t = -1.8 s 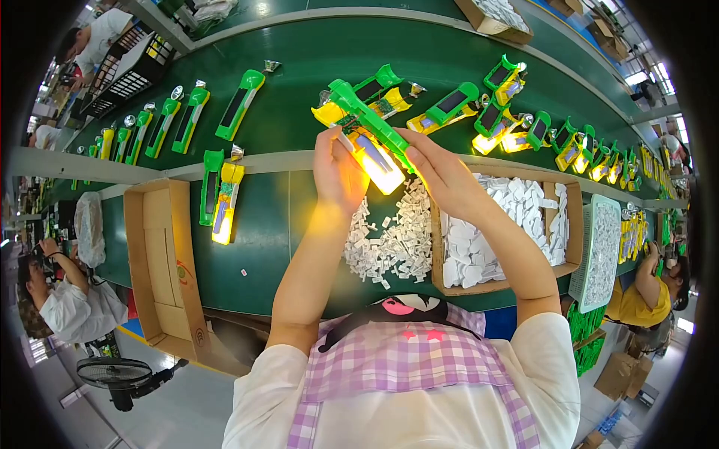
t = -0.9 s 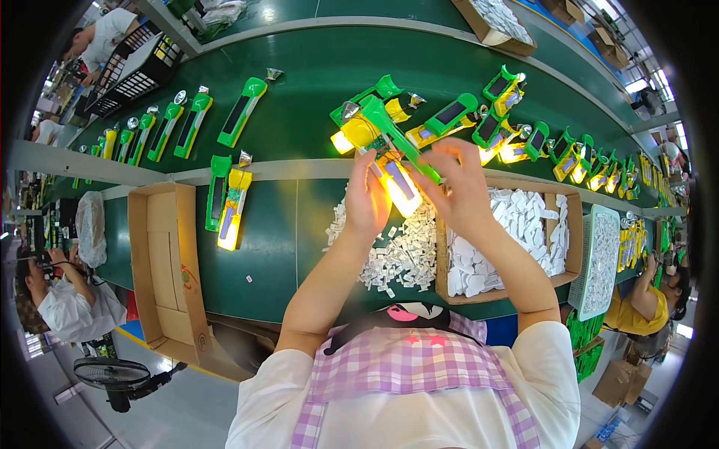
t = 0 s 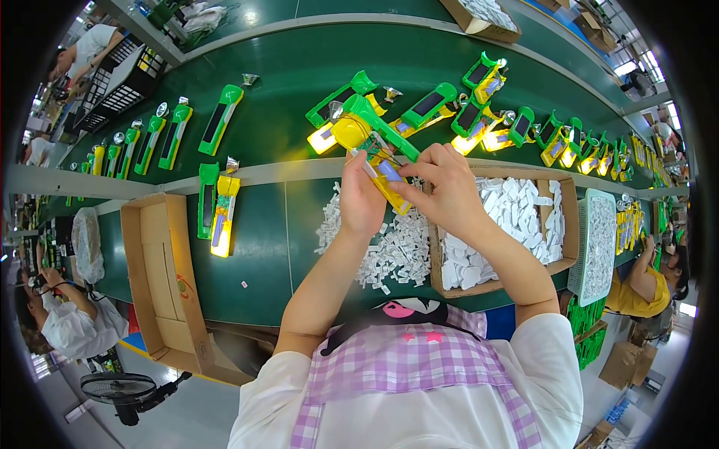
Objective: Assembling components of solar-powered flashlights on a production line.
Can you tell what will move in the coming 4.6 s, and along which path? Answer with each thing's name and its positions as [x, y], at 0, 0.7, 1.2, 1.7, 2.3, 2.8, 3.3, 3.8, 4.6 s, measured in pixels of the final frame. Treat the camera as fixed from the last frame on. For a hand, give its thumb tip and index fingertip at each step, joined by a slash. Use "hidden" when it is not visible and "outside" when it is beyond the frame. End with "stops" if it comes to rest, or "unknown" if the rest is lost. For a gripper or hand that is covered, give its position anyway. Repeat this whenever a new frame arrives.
green and yellow solar flashlight: [376, 148] [404, 144] hidden hidden hidden hidden hidden hidden hidden
green and yellow solar flashlight: [339, 108] [339, 108] [339, 108] [339, 108] [338, 98] [393, 141] [389, 149] [396, 142] [390, 148]
white oval plastic cover: hidden hidden hidden hidden hidden hidden [454, 197] [421, 155] [389, 147]
left hand: [356, 153]/[372, 129] [381, 130]/[410, 113] [442, 169]/[446, 134] [281, 105]/[276, 92] [324, 110]/[309, 106] [380, 142]/[407, 142] [386, 147]/[394, 140] [400, 146]/[395, 130] [349, 133]/[393, 120]
right hand: [399, 190]/[408, 176] [424, 199]/[436, 146] unknown

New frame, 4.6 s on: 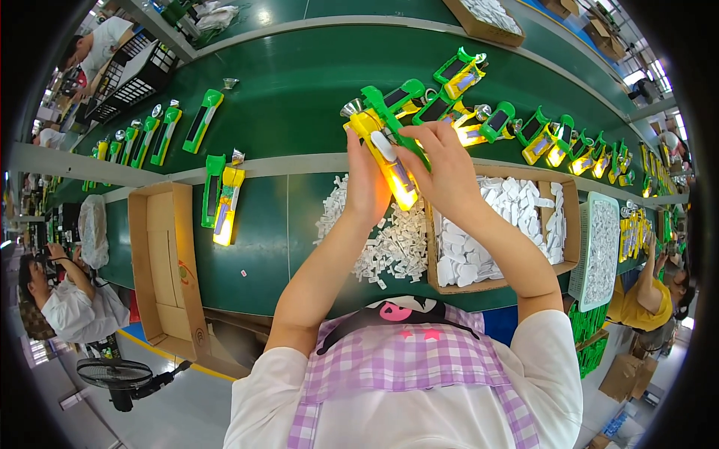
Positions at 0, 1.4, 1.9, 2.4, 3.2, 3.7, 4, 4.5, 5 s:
green and yellow solar flashlight: [385, 146] [379, 144] [364, 142] [334, 149] [357, 155] [348, 152] [336, 133] [266, 103] [266, 103]
green and yellow solar flashlight: [404, 97] [404, 97] [404, 97] [404, 97] [404, 97] [404, 97] [404, 97] [404, 97] [337, 119]
white oval plastic cover: [383, 145] [358, 139] [363, 145] [357, 147] [347, 151] [339, 150] [323, 127] hidden hidden
left hand: [344, 130]/[390, 119] [366, 133]/[377, 127] [372, 135]/[375, 130] [345, 135]/[341, 139] [369, 157]/[358, 138] [356, 151]/[347, 139] [337, 125]/[332, 120] [330, 94]/[323, 85] [342, 113]/[344, 127]
right hand: [398, 158]/[403, 137] [414, 155]/[410, 134] [394, 188]/[395, 142] [382, 218]/[383, 208] [373, 150]/[371, 144] [362, 144]/[368, 138] [353, 126]/[360, 121] [470, 156]/[472, 152] [444, 195]/[460, 198]

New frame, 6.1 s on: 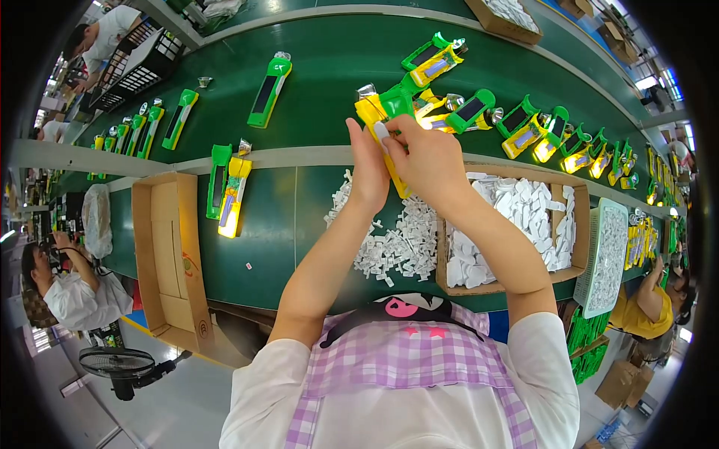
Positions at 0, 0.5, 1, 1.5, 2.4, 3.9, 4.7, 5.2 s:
green and yellow solar flashlight: [389, 129] [385, 143] [380, 140] [373, 136] [376, 154] [329, 103] [300, 99] [300, 99]
green and yellow solar flashlight: [427, 104] [427, 104] [427, 104] [427, 104] [427, 104] [427, 104] [388, 121] [414, 147]
white oval plastic cover: [382, 132] [364, 131] [375, 139] [375, 125] [364, 147] [319, 100] hidden hidden
left hand: [348, 119]/[395, 112] [373, 125]/[381, 118] [360, 123]/[384, 115] [371, 128]/[374, 123] [382, 150]/[372, 136] [336, 109]/[317, 95] [369, 120]/[359, 116] [394, 147]/[407, 145]
right hand: [386, 143]/[392, 128] [411, 153]/[409, 132] [403, 161]/[400, 132] [387, 191]/[390, 143] [394, 158]/[398, 152] [382, 104]/[389, 100] [412, 112]/[410, 107] [453, 179]/[461, 178]

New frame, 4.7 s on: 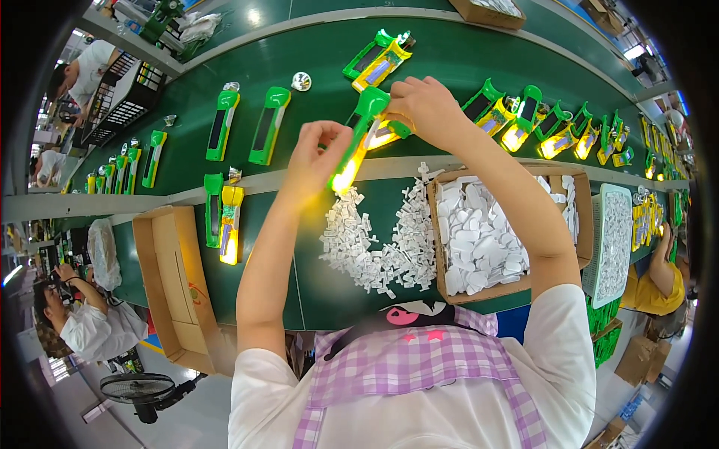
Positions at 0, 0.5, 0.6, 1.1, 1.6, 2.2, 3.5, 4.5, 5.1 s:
green and yellow solar flashlight: [358, 140] [380, 166] [386, 165] [395, 163] [399, 167] [393, 166] [383, 150] [362, 156] [344, 166]
white oval plastic cover: hidden hidden [437, 187] [423, 166] [393, 165] [389, 155] [360, 147] [369, 142] [369, 152]
left hand: [347, 134]/[337, 131] [376, 160]/[391, 155] [378, 154]/[393, 150] [389, 154]/[392, 144] [372, 149]/[397, 138] [349, 141]/[387, 124] [364, 138]/[372, 132] [352, 136]/[372, 142] [343, 145]/[346, 149]
right hand: [393, 118]/[390, 113] [445, 184]/[453, 182] [444, 192]/[453, 192] [437, 166]/[430, 153] [392, 157]/[395, 147] [386, 152]/[391, 133] [410, 157]/[406, 137] [380, 198]/[368, 164] [393, 213]/[393, 206]

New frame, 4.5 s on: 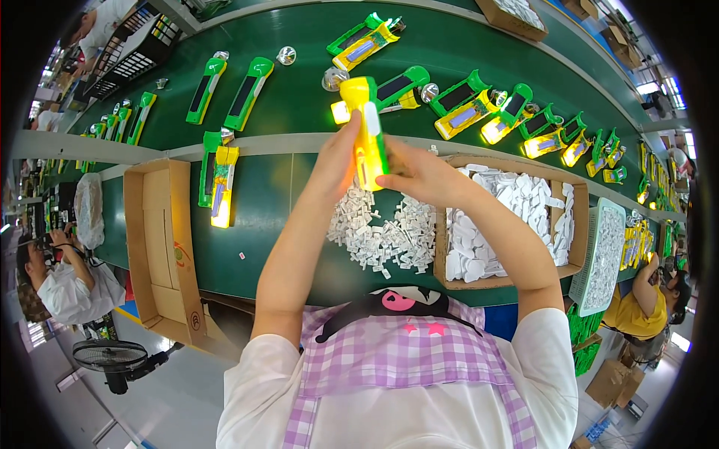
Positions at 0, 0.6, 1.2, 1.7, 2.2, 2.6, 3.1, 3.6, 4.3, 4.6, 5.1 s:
green and yellow solar flashlight: [364, 132] [342, 141] [383, 150] [376, 137] [346, 109] [278, 69] [274, 80] stops
green and yellow solar flashlight: [362, 43] [362, 43] [362, 43] [362, 43] [362, 43] [362, 43] [360, 27] [459, 127] [452, 156] [459, 161] [447, 159]
white oval plastic cover: [372, 119] [370, 130] [369, 140] [359, 132] [329, 113] hidden hidden hidden hidden hidden hidden
white oval plastic cover: hidden hidden hidden hidden hidden hidden hidden hidden hidden [432, 162] [400, 139]
small white plastic switch: hidden [383, 196] [389, 140] [380, 129] hidden hidden hidden hidden hidden hidden hidden
left hand: [355, 111]/[374, 120] [343, 120]/[346, 125] [382, 145]/[382, 131] [380, 137]/[368, 119] [350, 118]/[336, 104] [280, 86]/[266, 61] [326, 39]/[320, 30] [399, 119]/[418, 126] [413, 142]/[411, 129] [404, 127]/[417, 124] [382, 116]/[413, 114]
right hand: [378, 179]/[368, 143] [388, 197]/[388, 189] [396, 144]/[394, 136] [387, 132]/[390, 124] [355, 111]/[362, 106] [380, 52]/[375, 41] [373, 40]/[376, 38] [438, 126]/[433, 117] [478, 177]/[477, 174] [436, 157]/[437, 147] [427, 132]/[439, 108]

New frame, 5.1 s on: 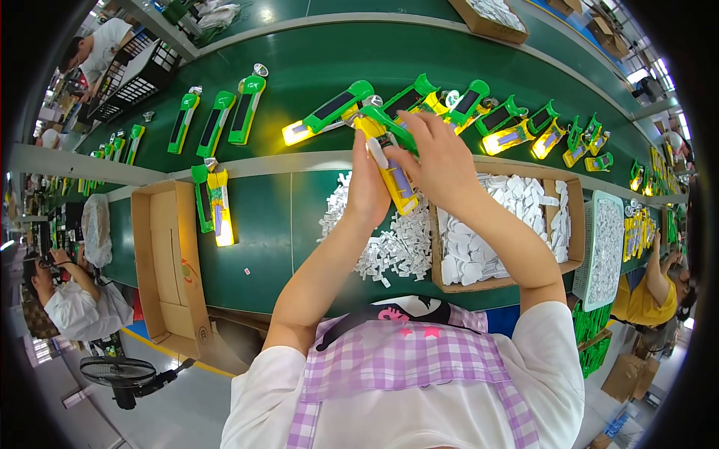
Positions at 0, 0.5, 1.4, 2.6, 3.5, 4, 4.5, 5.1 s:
green and yellow solar flashlight: [388, 155] [385, 148] [351, 148] [371, 150] [298, 100] [275, 100] stops
green and yellow solar flashlight: [330, 112] [330, 112] [330, 112] [330, 112] [330, 112] [322, 105] [312, 120] [353, 136]
white oval plastic cover: [377, 153] [363, 142] hidden [360, 145] [290, 101] hidden hidden hidden
small white plastic switch: hidden hidden [383, 196] [378, 142] hidden hidden hidden hidden
left hand: [356, 131]/[389, 127] [373, 135]/[380, 128] [354, 135]/[355, 136] [380, 150]/[367, 135] [307, 109]/[284, 91] [286, 103]/[289, 97] [296, 116]/[299, 132] [343, 146]/[363, 138]
right hand: [401, 142]/[410, 116] [412, 151]/[407, 136] [388, 208]/[391, 199] [386, 142]/[385, 133] [360, 115]/[364, 111] [476, 140]/[475, 137] [476, 179]/[476, 174] [462, 200]/[464, 191]

